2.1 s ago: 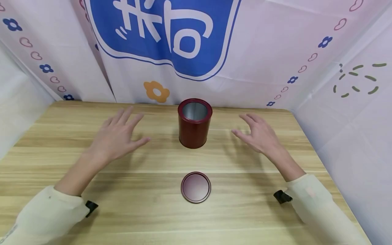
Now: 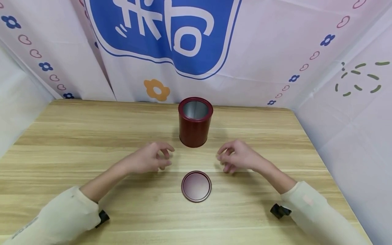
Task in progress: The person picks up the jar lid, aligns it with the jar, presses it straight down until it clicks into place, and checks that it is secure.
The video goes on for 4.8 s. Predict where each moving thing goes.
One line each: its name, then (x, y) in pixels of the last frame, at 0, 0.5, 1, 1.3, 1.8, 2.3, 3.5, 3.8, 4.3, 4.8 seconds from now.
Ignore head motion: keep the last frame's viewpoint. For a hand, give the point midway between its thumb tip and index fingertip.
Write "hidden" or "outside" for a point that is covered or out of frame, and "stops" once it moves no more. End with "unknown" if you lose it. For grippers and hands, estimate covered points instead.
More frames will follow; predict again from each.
round dark red metal lid: (197, 186) (197, 186) (197, 186) (197, 186) (197, 186) (197, 186) (197, 184) (196, 182) (196, 176) (197, 171)
left hand: (168, 157) (173, 164) (177, 167) (179, 167) (180, 167) (179, 167) (178, 166) (178, 165) (176, 161) (175, 158)
right hand: (213, 158) (208, 164) (204, 169) (203, 170) (202, 172) (202, 171) (203, 170) (203, 168) (205, 163) (206, 161)

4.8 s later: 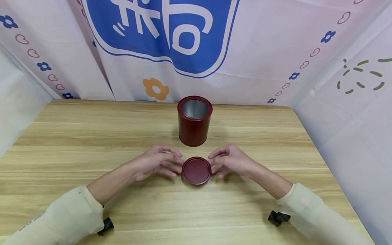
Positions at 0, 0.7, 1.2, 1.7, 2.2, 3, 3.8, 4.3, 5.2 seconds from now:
round dark red metal lid: (197, 171) (198, 166) (197, 163) (197, 160) (197, 157) (198, 154) (198, 149) (198, 146) (199, 138)
left hand: (174, 158) (175, 156) (177, 156) (179, 153) (181, 150) (181, 146) (182, 141) (182, 137) (181, 129)
right hand: (205, 160) (205, 158) (205, 155) (203, 152) (202, 150) (203, 146) (202, 142) (202, 138) (204, 131)

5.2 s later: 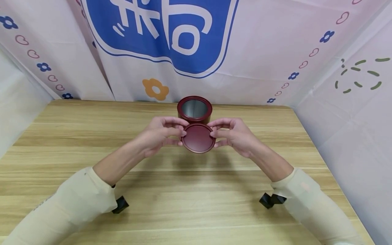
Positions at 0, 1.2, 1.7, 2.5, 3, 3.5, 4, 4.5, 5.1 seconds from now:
round dark red metal lid: (198, 138) (198, 123) (198, 119) (196, 112) (196, 109) stops
left hand: (181, 129) (180, 114) (181, 111) (179, 104) stops
right hand: (203, 130) (205, 116) (204, 112) (202, 106) (202, 103) stops

